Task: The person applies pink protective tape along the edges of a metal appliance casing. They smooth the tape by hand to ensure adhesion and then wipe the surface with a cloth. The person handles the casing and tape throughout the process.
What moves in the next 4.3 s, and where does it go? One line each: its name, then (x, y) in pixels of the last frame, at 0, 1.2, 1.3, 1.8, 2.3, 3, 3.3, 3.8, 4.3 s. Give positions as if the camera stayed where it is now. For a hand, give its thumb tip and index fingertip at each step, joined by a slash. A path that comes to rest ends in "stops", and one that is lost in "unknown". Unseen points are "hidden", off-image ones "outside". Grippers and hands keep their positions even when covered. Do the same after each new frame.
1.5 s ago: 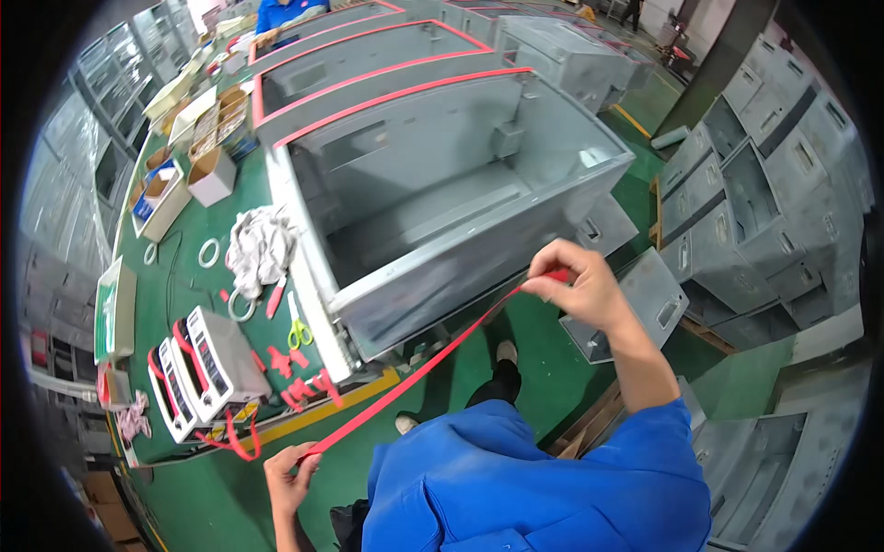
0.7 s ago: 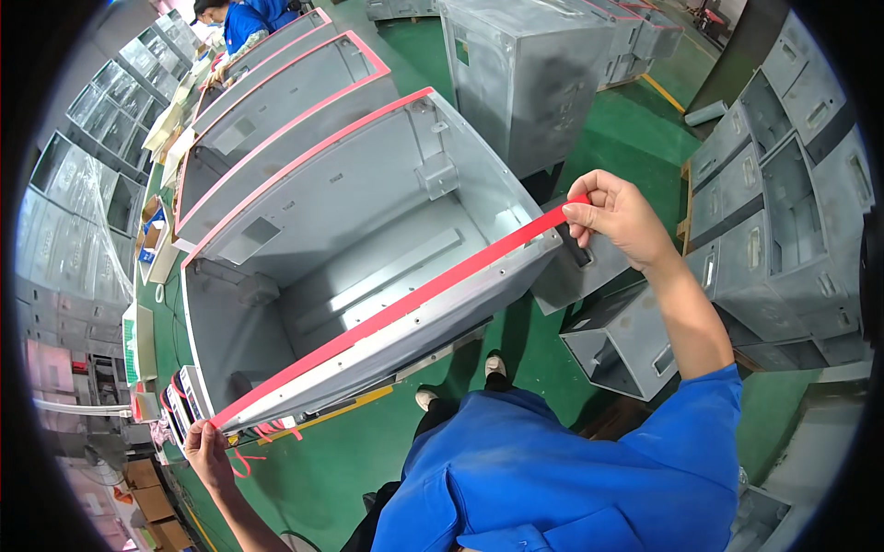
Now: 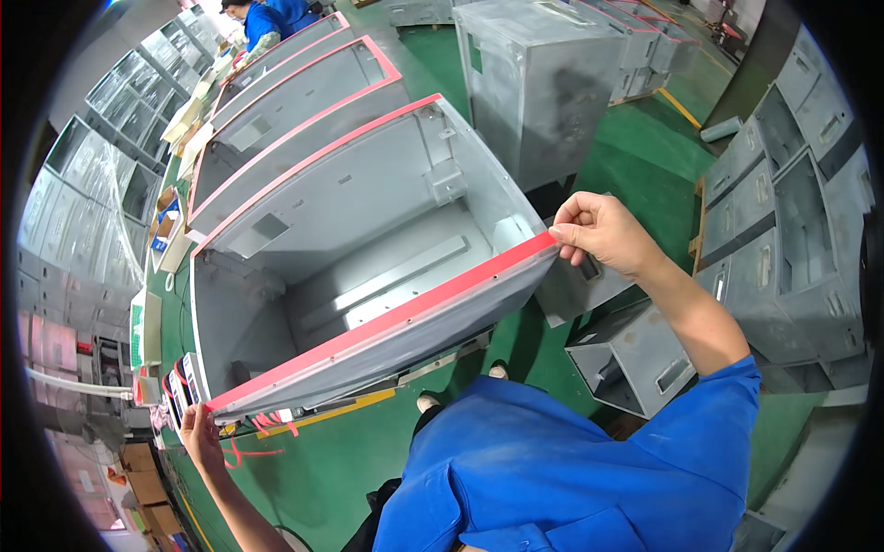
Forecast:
long pink tape strip: (380, 324) (389, 326) (390, 326) (387, 328) (390, 327) (387, 332) (385, 338) stops

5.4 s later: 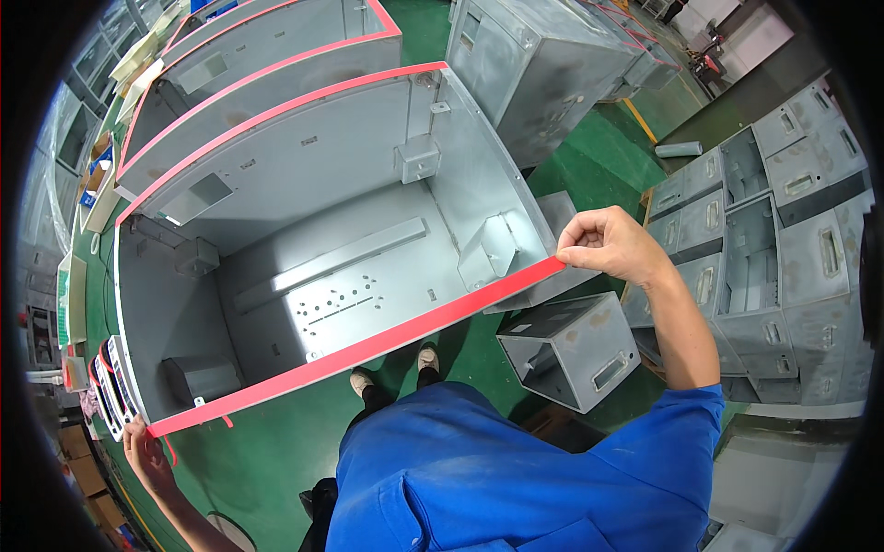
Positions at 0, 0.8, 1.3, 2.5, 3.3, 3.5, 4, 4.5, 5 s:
long pink tape strip: (359, 353) (351, 358) (323, 368) (300, 372) (274, 384) (268, 386) (277, 380) (253, 395) (229, 402)
left hand: (135, 424)/(138, 437) (137, 422)/(139, 437) (139, 420)/(143, 436) (146, 414)/(146, 421) (150, 415)/(149, 424) (149, 414)/(150, 426) (153, 416)/(152, 425) stops
right hand: (563, 256)/(564, 254) (564, 255)/(563, 248) (565, 248)/(561, 241) (569, 244)/(565, 238) (479, 324)/(482, 287) (478, 322)/(477, 283) unknown

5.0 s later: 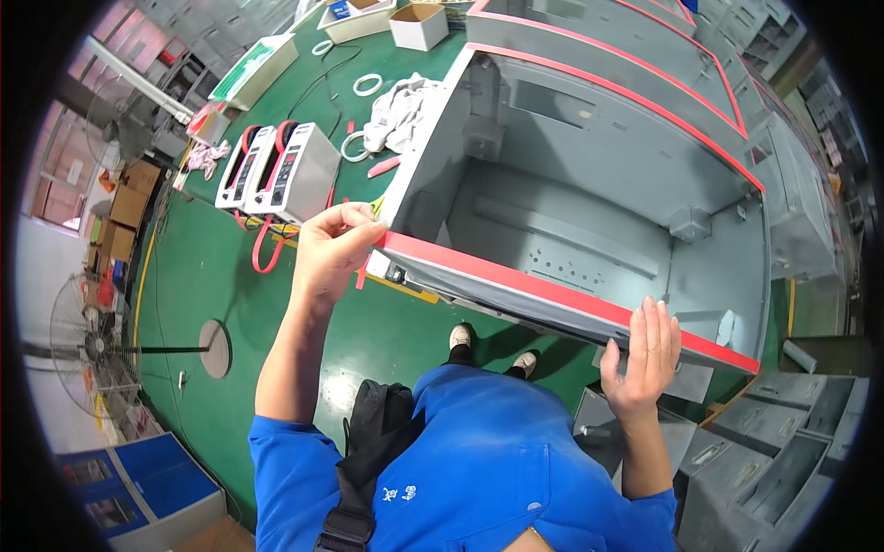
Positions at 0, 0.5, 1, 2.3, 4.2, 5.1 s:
grey metal appliance casing: (573, 214) (573, 214) (573, 214) (588, 217) (598, 249) (608, 255)
long pink tape strip: (559, 294) (555, 287) (560, 288) (649, 378) stops
left hand: (378, 229)/(368, 230) (386, 231)/(372, 235) (390, 231)/(377, 236) (355, 219)/(361, 202) (464, 401)/(496, 408) (449, 399)/(476, 399)
right hand: (621, 340)/(640, 311) (624, 342)/(645, 309) (586, 334)/(604, 297) (373, 268)/(376, 235) (542, 449)/(564, 435) (779, 329)/(782, 320)

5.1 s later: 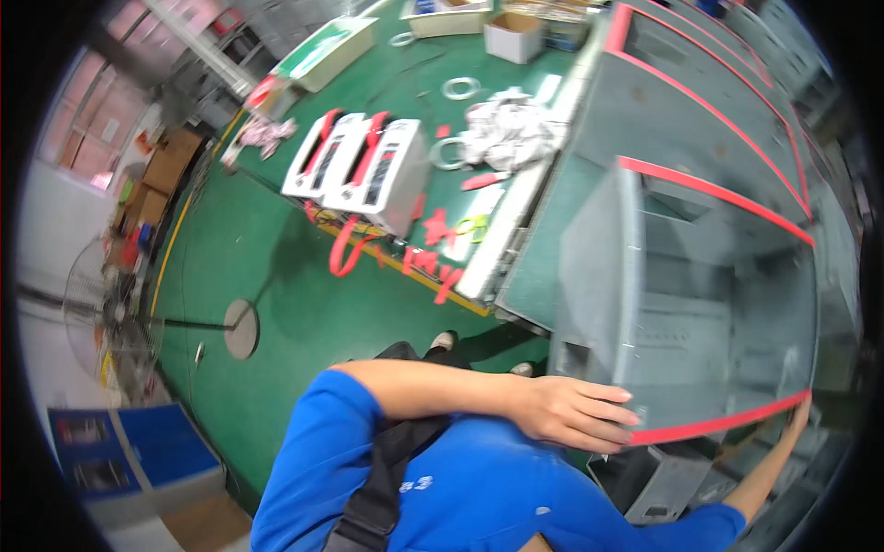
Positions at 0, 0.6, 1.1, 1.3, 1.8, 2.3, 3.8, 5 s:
short pink tape strip: (341, 259) (344, 258) (365, 362) (404, 382) (542, 387) (657, 336) (646, 341) (650, 337)
left hand: (580, 440)/(603, 440) (356, 278)/(360, 281) (393, 375)/(406, 367) (409, 366)/(422, 355) (494, 226)/(496, 223) (586, 138)/(585, 137) (615, 143)/(611, 144) (618, 142)/(618, 143)
right hand: (802, 380)/(805, 372) (539, 424)/(539, 423) (428, 389)/(433, 378) (483, 421)/(485, 411) (612, 473)/(623, 472) (642, 452)/(651, 448) (615, 439)/(610, 444) (614, 436)/(612, 441)

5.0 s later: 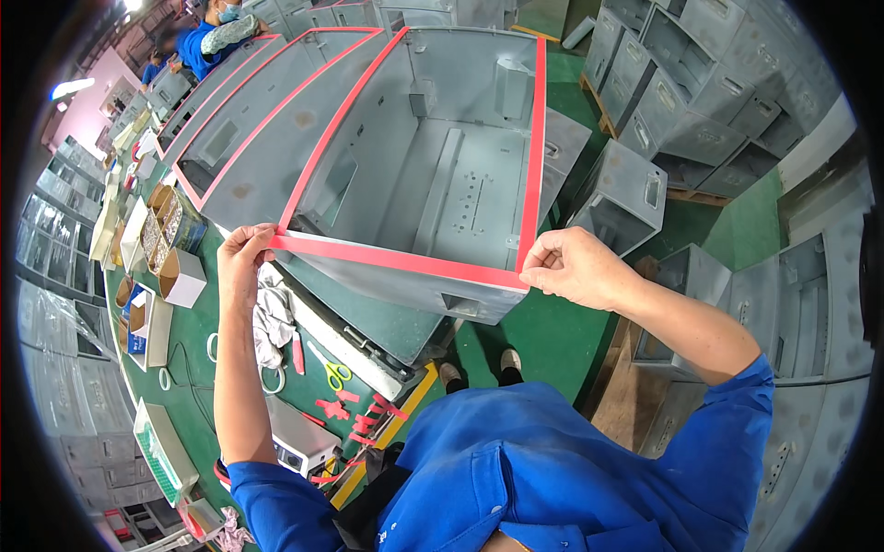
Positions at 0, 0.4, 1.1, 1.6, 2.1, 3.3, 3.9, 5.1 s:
grey metal appliance casing: (425, 172) (425, 172) (425, 172) (425, 172) (425, 172) (425, 172) (425, 172) (440, 193)
left hand: (266, 232)/(268, 231) (266, 232)/(268, 232) (265, 231)/(268, 231) (266, 229)/(270, 229) (272, 228)/(275, 227) (288, 224)/(287, 227) (289, 225)/(287, 228) (267, 229)/(274, 230)
right hand: (524, 276)/(532, 277) (526, 277)/(532, 278) (535, 271)/(536, 259) (535, 277)/(536, 264) (535, 276)/(543, 262) (544, 272)/(554, 258) (546, 273)/(555, 259) (535, 294)/(529, 292)

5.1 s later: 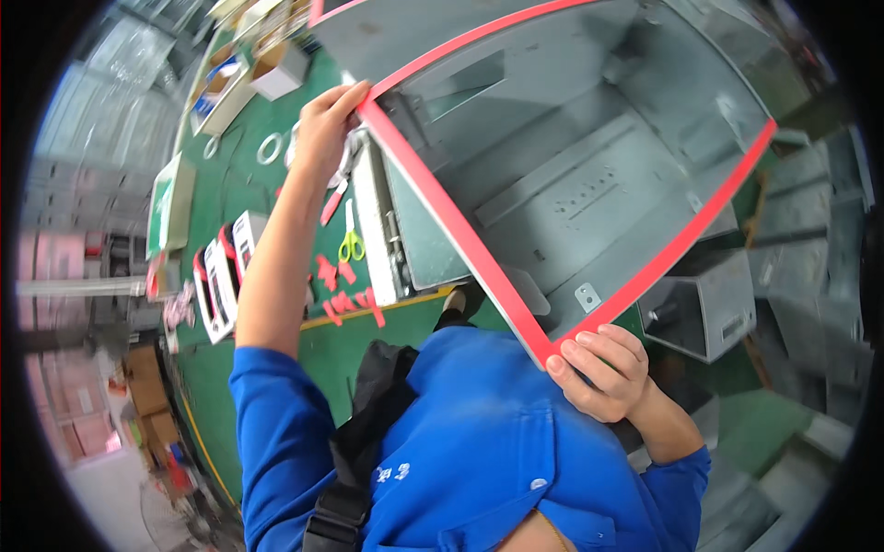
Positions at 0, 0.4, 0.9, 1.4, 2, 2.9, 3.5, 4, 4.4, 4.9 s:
grey metal appliance casing: (566, 172) (579, 145) (581, 141) (570, 143) (543, 162) (550, 172) (540, 168) stops
left hand: (360, 87)/(370, 90) (356, 86)/(362, 96) (349, 100)/(364, 104) (397, 268)/(403, 254) (503, 353)/(497, 336) (529, 370)/(519, 359) (548, 362)/(547, 361) (537, 372)/(529, 374) stops
right hand: (559, 363)/(554, 364) (561, 360)/(551, 360) (575, 351)/(556, 354) (605, 333)/(576, 344) (560, 302)/(542, 316) (564, 321)/(539, 331) (564, 316)/(545, 329) (567, 314)/(545, 328) stops

